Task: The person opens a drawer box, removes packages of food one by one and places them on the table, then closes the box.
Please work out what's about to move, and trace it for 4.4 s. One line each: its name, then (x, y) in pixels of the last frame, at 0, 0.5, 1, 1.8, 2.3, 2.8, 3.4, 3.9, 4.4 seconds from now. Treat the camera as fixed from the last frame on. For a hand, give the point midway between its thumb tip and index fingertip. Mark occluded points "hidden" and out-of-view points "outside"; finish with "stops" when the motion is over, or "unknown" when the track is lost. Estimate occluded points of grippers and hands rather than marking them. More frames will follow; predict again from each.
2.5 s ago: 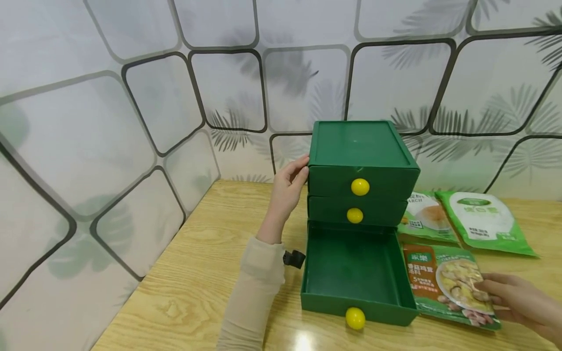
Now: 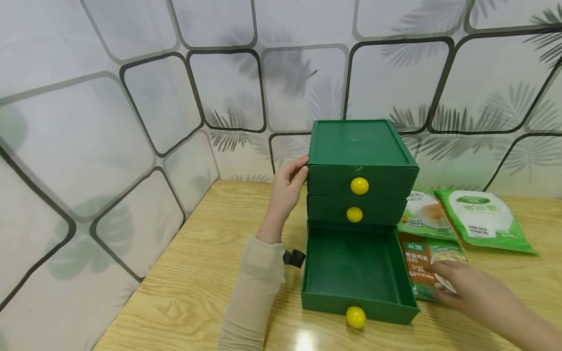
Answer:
green drawer with yellow knob: (357, 275) (357, 275) (356, 275) (356, 267) (355, 252) (354, 242) (353, 235) (352, 229) (352, 229)
right hand: (426, 285) (399, 288) (354, 328) (352, 311) (351, 286) (351, 269) (350, 249) (350, 241) (351, 240)

